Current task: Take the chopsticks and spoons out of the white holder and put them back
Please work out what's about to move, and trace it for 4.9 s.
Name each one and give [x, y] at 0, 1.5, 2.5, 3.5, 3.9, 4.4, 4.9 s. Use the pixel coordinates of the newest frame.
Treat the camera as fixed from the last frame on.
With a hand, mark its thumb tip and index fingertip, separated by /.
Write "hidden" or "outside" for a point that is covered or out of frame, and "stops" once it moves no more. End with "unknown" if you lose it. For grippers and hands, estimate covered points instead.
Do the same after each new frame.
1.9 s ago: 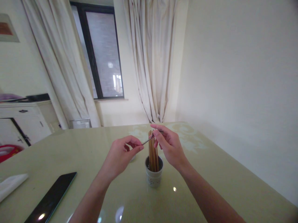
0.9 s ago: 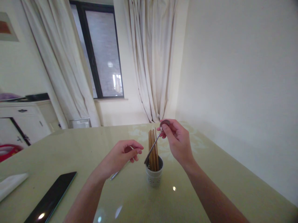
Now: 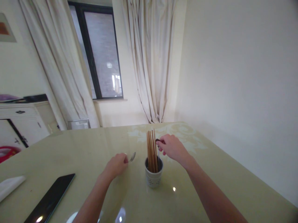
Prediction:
white utensil holder: [154, 174] [154, 174] [154, 174] [154, 174] [154, 174] [154, 174] [161, 171]
small round metal spoon: [159, 157] [158, 157] hidden hidden hidden [159, 155] [167, 153]
oval metal spoon: [128, 162] [149, 150] [148, 158] [147, 155] [147, 155] [147, 155] [155, 153]
white ceramic spoon: hidden [122, 158] [127, 146] [154, 150] [153, 161] [152, 163] [159, 161]
bunch of wooden chopsticks: [152, 152] [152, 152] [152, 152] [152, 152] [152, 152] [152, 152] [164, 147]
left hand: [124, 162]/[126, 163] [125, 149]/[127, 147] [130, 147]/[129, 144] [147, 149]/[146, 146] [148, 151]/[148, 151] [151, 166]/[139, 149] [152, 182]/[150, 164]
right hand: [158, 142]/[160, 149] [157, 132]/[154, 136] [151, 147]/[151, 148] [157, 138]/[156, 141] [154, 153]/[154, 155] [160, 145]/[163, 150] [157, 172]/[162, 157]

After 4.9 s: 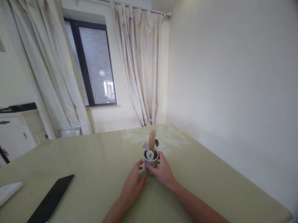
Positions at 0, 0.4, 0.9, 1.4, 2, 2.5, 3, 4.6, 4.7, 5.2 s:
white utensil holder: [151, 164] [175, 149] [176, 149] [176, 149] [176, 149] [176, 150] [161, 158] [143, 181] stops
small round metal spoon: [156, 149] [181, 140] [183, 141] [183, 141] [183, 141] [183, 141] [166, 145] [146, 160] stops
oval metal spoon: [146, 149] [172, 138] [175, 137] [175, 137] [175, 137] [174, 138] [157, 144] [136, 167] stops
white ceramic spoon: [150, 156] [175, 143] [176, 143] [176, 143] [176, 143] [176, 144] [161, 151] [141, 173] stops
bunch of wooden chopsticks: [152, 142] [179, 135] [182, 134] [182, 134] [182, 134] [182, 134] [163, 138] [137, 144] [126, 137] [114, 157]
left hand: [145, 175]/[143, 160] [142, 174]/[143, 165] [145, 175]/[145, 177] [148, 192]/[149, 191] [150, 188]/[146, 197] [150, 186]/[145, 197] [149, 183]/[146, 193] [129, 119]/[132, 127] [106, 113]/[111, 118] [113, 139]/[114, 141]
right hand: [148, 165]/[153, 153] [170, 148]/[177, 144] [163, 154]/[169, 143] [142, 191]/[135, 180] [157, 161]/[161, 149] [171, 148]/[180, 143] [159, 158]/[162, 149] [145, 190]/[142, 168] stops

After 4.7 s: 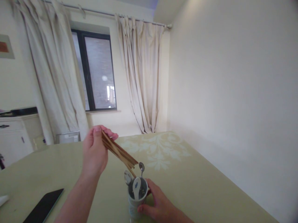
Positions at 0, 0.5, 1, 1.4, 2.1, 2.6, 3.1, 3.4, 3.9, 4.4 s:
white utensil holder: [137, 201] [138, 200] [138, 200] [139, 197] [141, 194] [141, 192] [142, 191] [144, 187] stops
small round metal spoon: [142, 176] [141, 177] [141, 177] [143, 175] [145, 173] [146, 172] [147, 171] stops
oval metal spoon: [129, 183] [130, 183] [130, 183] [132, 180] [135, 176] [135, 175] [136, 173] stops
white ceramic spoon: [136, 189] [137, 189] [136, 189] [139, 185] [140, 182] [141, 182] [141, 180] [144, 176] stops
bunch of wooden chopsticks: [119, 152] [106, 173] [104, 169] [109, 181] [108, 187] [108, 188] [111, 186] stops
left hand: [100, 125]/[106, 130] [107, 151]/[109, 152] [111, 163]/[111, 162] [117, 170]/[116, 170] [110, 184]/[118, 177] [110, 183]/[117, 178] [121, 181]/[120, 175] [121, 183]/[120, 173] [120, 180]/[120, 175] [122, 179]/[123, 179]
right hand: [138, 213]/[137, 185] [138, 213]/[138, 185] [139, 214]/[137, 185] [139, 208]/[139, 180] [141, 203]/[142, 177] [142, 200]/[143, 175] [142, 197]/[144, 175] [144, 191]/[146, 172] [143, 194]/[145, 173] [143, 194]/[145, 173]

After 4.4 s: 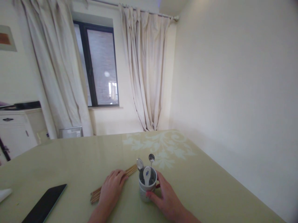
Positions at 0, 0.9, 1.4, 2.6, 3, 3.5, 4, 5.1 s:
small round metal spoon: [151, 167] [151, 165] [151, 165] [152, 170] [144, 158] [119, 162] [121, 170] [119, 168]
oval metal spoon: [141, 170] [142, 168] [142, 166] [119, 167] [123, 165] [123, 165] [123, 165] [120, 163]
left hand: [125, 176]/[126, 176] [142, 161]/[141, 152] [142, 153]/[138, 145] [120, 165]/[121, 168] [133, 149]/[137, 150] [123, 158]/[124, 160] [119, 169]/[120, 167] [116, 167]/[120, 166]
right hand: [148, 193]/[149, 171] [152, 158]/[151, 152] [137, 162]/[138, 151] [155, 158]/[153, 158] [152, 142]/[151, 144] [145, 169]/[146, 156] [148, 170]/[145, 163] [149, 171]/[144, 165]

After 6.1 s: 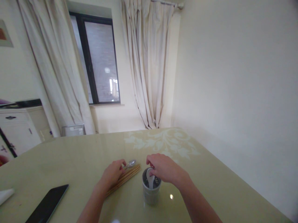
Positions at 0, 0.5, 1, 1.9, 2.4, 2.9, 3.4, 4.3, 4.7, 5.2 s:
white utensil holder: [151, 188] [151, 188] [151, 188] [151, 188] [151, 188] [151, 188] [151, 188] [152, 185] [151, 179] [151, 180]
small round metal spoon: [123, 170] [121, 170] [132, 164] stops
oval metal spoon: [123, 168] [121, 168] [115, 170] [122, 170] [122, 169] [125, 166] [128, 163] stops
white ceramic spoon: [150, 178] [150, 178] [150, 178] [152, 179] [152, 171] [138, 153] [113, 165] [112, 173] stops
wooden chopstick: hidden hidden hidden hidden hidden hidden hidden hidden [123, 182] [143, 171]
left hand: [121, 171]/[125, 167] [119, 167]/[120, 168] [113, 169]/[115, 169] [120, 171]/[122, 170] [120, 170]/[124, 168] [141, 156]/[144, 148] [115, 167]/[117, 164] [127, 179]/[131, 176] [127, 179]/[129, 180] [145, 154]/[143, 156]
right hand: [152, 172]/[148, 166] [152, 172]/[148, 167] [154, 171]/[151, 169] [157, 173]/[154, 171] [159, 160]/[156, 157] [146, 149]/[145, 148] [144, 151]/[145, 150] [156, 165]/[151, 165] [157, 162]/[153, 159] [149, 143]/[147, 147]

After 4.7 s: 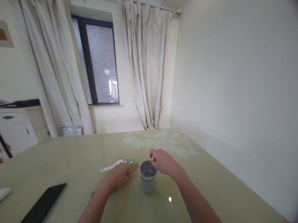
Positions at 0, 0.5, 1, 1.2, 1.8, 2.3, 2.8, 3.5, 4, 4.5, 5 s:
wooden chopstick: [121, 180] [141, 162] [152, 154] [149, 158] [147, 157] stops
wooden chopstick: hidden hidden hidden hidden [119, 186] [123, 174] [138, 160] [156, 152] [150, 156] stops
wooden chopstick: hidden hidden hidden hidden hidden hidden hidden [119, 184] [121, 179] [125, 164] [139, 161]
left hand: [125, 178]/[127, 179] [143, 151]/[141, 153] [124, 175]/[128, 174] [123, 180]/[127, 176] [124, 182]/[126, 181] [136, 156]/[135, 158] [137, 150]/[136, 157] [123, 181]/[127, 176] [131, 163]/[129, 166] [132, 152]/[131, 154] [144, 150]/[144, 152]
right hand: [154, 161]/[151, 158] [146, 141]/[145, 145] [152, 141]/[149, 139] [149, 146]/[146, 145] [150, 150]/[148, 153] [142, 145]/[138, 145] [149, 138]/[149, 136] [158, 134]/[157, 133] [149, 143]/[148, 146] [153, 142]/[151, 143] [148, 140]/[147, 143]

